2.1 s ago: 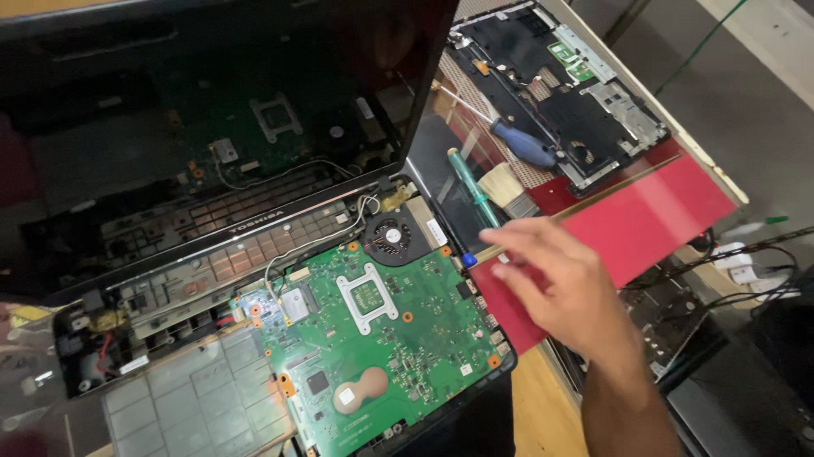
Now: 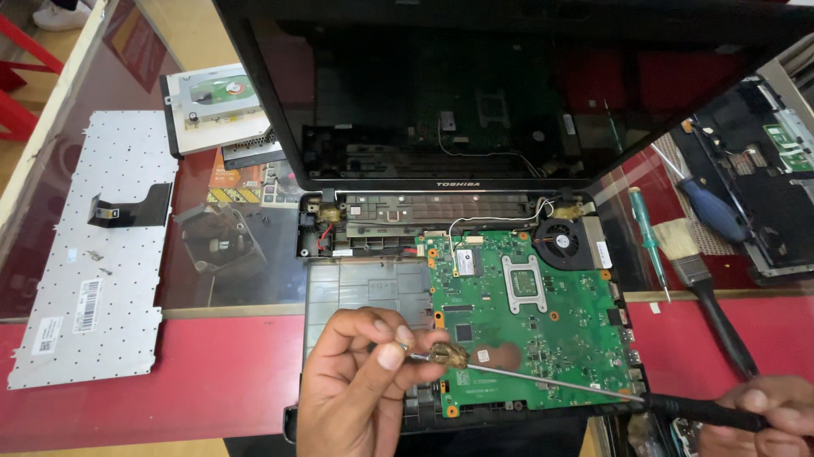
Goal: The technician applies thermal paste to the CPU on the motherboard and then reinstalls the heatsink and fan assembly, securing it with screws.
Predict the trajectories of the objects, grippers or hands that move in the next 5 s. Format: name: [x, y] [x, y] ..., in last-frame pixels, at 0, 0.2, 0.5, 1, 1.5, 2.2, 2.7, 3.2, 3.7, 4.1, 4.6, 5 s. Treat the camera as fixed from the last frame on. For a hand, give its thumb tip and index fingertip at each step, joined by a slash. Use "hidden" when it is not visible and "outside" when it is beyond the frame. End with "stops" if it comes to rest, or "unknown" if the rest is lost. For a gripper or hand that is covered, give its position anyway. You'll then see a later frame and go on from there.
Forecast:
black screwdriver with blue cap: [655, 402] [652, 401] [654, 404] [652, 383] outside [770, 399] [745, 372] [735, 367] [719, 327] [663, 295] [608, 315] [583, 332]
small brown magnet lump: [449, 355] [447, 356] [447, 354] [452, 348] [542, 440] [529, 418] [521, 407] [520, 404] [505, 388] [481, 374] [460, 381] hidden
small silver screw: [418, 357] [416, 358] [418, 355] [427, 351] [521, 445] [509, 420] [502, 407] [500, 402] [478, 387] [463, 377] hidden hidden
left hand: [400, 356]/[392, 345] [397, 362]/[389, 353] [399, 362]/[390, 352] [413, 361]/[406, 353] [513, 449]/outside [509, 454]/outside [501, 420]/[494, 406] [498, 416]/[489, 396] [416, 377]/[418, 344] [303, 343]/[328, 326] [308, 358]/[319, 349] [309, 358]/[323, 349]
right hand: [750, 408]/[771, 439] [755, 410]/[736, 444] [759, 413]/[728, 449] [747, 425]/[773, 385] outside/[611, 448] outside/[571, 456] [553, 407]/[559, 390] [554, 405]/[557, 385] [524, 386]/[529, 364] [496, 374]/[499, 356] [471, 381]/[472, 367] [452, 386]/[452, 371]

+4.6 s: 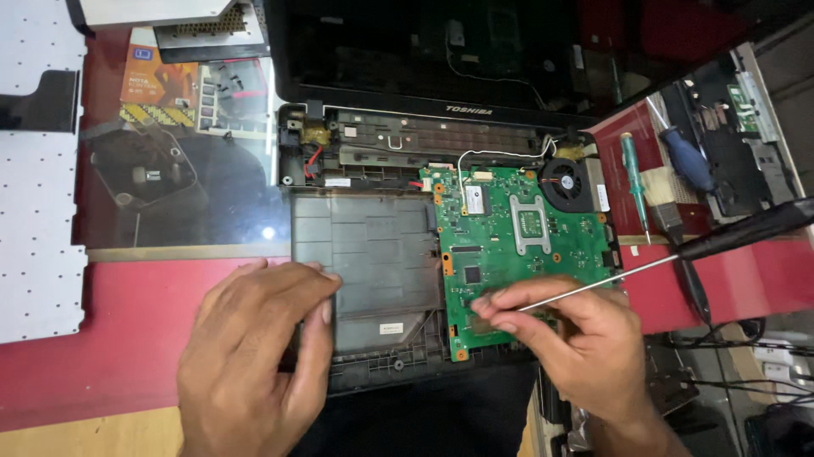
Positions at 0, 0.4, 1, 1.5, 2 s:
black screwdriver with blue cap: [687, 251] [653, 269] [609, 277] [579, 284] [574, 303]
left hand: [320, 306]/[334, 294] [319, 305]/[336, 294] [359, 310]/[371, 294] [608, 335]/[587, 303] [594, 335]/[583, 329]
right hand: [496, 325]/[499, 310] [479, 331]/[480, 316] [468, 337]/[473, 329] [487, 332]/[478, 336] [503, 326]/[515, 331]

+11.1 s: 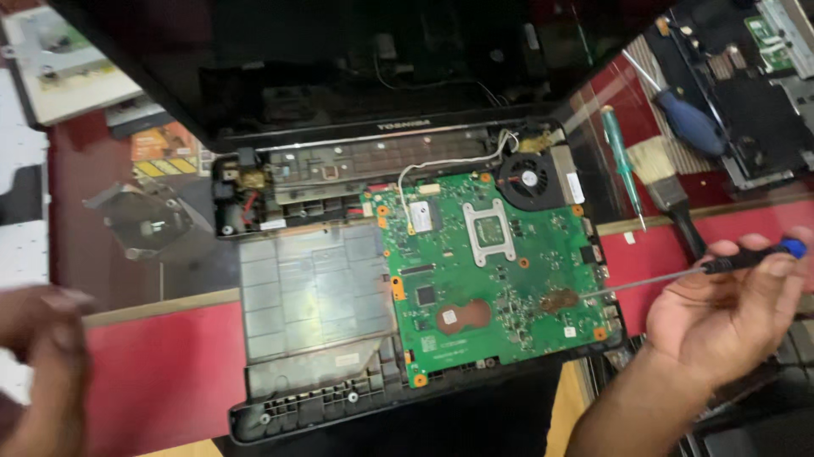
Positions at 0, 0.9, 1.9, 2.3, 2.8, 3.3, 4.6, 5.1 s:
black screwdriver with blue cap: [710, 267] [687, 314] [674, 304] [680, 325] [679, 348] [658, 338] hidden hidden
small brown magnet lump: [558, 301] [466, 385] [460, 369] [450, 363] [434, 358] [416, 340] hidden hidden
small silver screw: hidden [436, 397] [432, 383] [424, 374] hidden hidden hidden hidden
left hand: [93, 357]/[101, 351] [429, 409]/[415, 372] [426, 398]/[415, 376] [425, 375]/[414, 372] [405, 370]/[427, 356] [396, 358]/[405, 336] unknown
right hand: [780, 272]/[803, 246] [795, 306]/[792, 289] [792, 300]/outside outside outside/[807, 326] outside/[807, 305] unknown

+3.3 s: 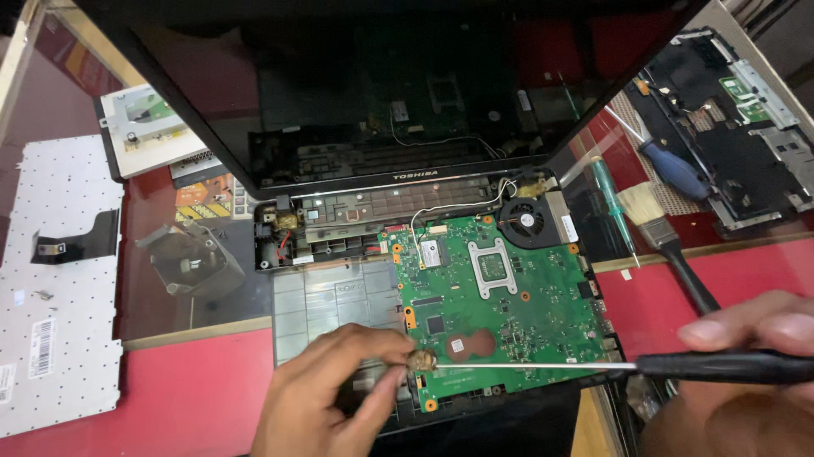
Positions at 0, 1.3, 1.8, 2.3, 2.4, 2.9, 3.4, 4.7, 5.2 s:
black screwdriver with blue cap: [645, 366] hidden hidden [587, 314] [579, 243] [464, 93] [499, 40] [520, 57] [529, 53]
small brown magnet lump: [421, 362] hidden hidden [385, 301] [377, 253] [380, 206] [357, 176] [374, 178] [378, 173]

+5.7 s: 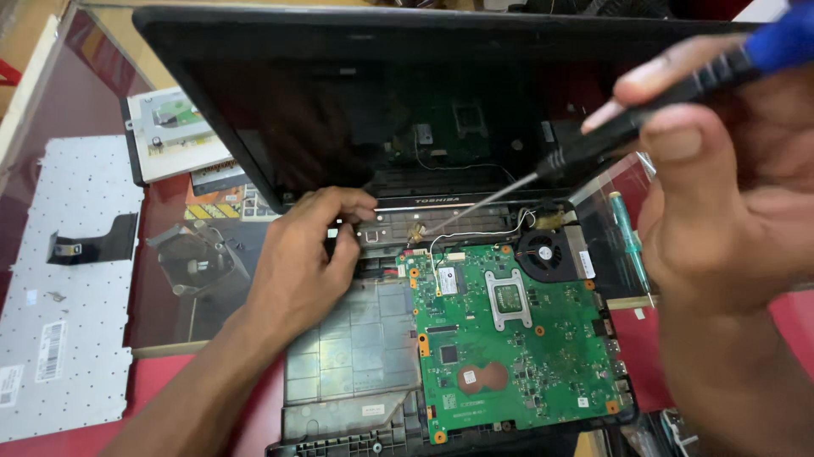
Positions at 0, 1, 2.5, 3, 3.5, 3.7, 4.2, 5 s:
black screwdriver with blue cap: [547, 169] [525, 213] [453, 219] [438, 174] [436, 178] [436, 180] [435, 184] [428, 185]
small brown magnet lump: [416, 234] [406, 248] hidden hidden hidden hidden hidden hidden
left hand: [342, 240]/[371, 214] [368, 262]/[405, 244] [371, 263]/[403, 245] [460, 209]/[439, 209] [444, 207]/[457, 197] [442, 214]/[449, 205] [440, 224]/[448, 204] [433, 223]/[444, 210]
right hand: [678, 114]/[666, 87] [624, 194]/[692, 137] [461, 203]/[532, 129] [383, 162]/[477, 67] [425, 116]/[468, 37] [435, 105]/[436, 38] [481, 109]/[431, 23] [466, 115]/[432, 25]

